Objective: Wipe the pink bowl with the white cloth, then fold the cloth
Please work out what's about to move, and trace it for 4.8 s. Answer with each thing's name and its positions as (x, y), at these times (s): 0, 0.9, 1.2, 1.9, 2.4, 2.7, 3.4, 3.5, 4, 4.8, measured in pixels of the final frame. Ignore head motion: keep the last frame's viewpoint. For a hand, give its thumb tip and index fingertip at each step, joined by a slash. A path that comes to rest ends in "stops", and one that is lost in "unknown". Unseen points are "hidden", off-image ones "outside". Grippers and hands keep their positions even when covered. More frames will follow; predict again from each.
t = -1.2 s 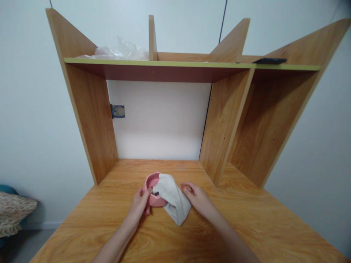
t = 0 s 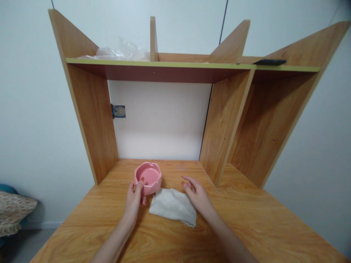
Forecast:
pink bowl: (149, 178) (206, 179) (205, 182) stops
white cloth: (174, 206) (174, 206) (174, 206) (174, 206) (174, 202) (180, 202) (209, 207) (211, 213) (209, 221) (205, 216)
left hand: (144, 180)/(142, 186) (160, 194)/(163, 193) (158, 194)/(161, 193) (152, 194)/(149, 202) (153, 197)/(153, 207) (156, 196)/(162, 202) (169, 220)/(176, 210) (167, 220)/(176, 212) (163, 227)/(173, 231) (188, 246)/(206, 230)
right hand: (183, 186)/(180, 181) (216, 179)/(215, 170) (216, 180)/(214, 173) (215, 179)/(215, 174) (161, 224)/(163, 205) (168, 207)/(166, 202) (233, 203)/(234, 201) (247, 213)/(245, 212) (241, 215)/(247, 209) (223, 198)/(226, 188)

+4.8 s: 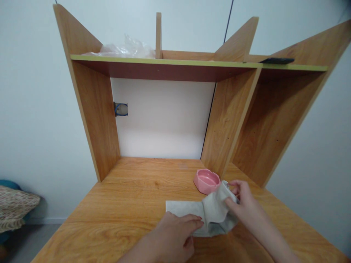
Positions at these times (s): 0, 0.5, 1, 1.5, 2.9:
white cloth: (207, 214) (205, 214) (191, 211) (188, 217) (223, 209)
left hand: (191, 242)/(209, 227) (209, 255)/(219, 236) (160, 200)/(162, 209) (164, 200)/(167, 199) (164, 206)/(168, 199)
right hand: (226, 196)/(228, 187) (227, 198)/(230, 188) (180, 212)/(173, 198) (197, 200)/(192, 195) (236, 203)/(236, 199)

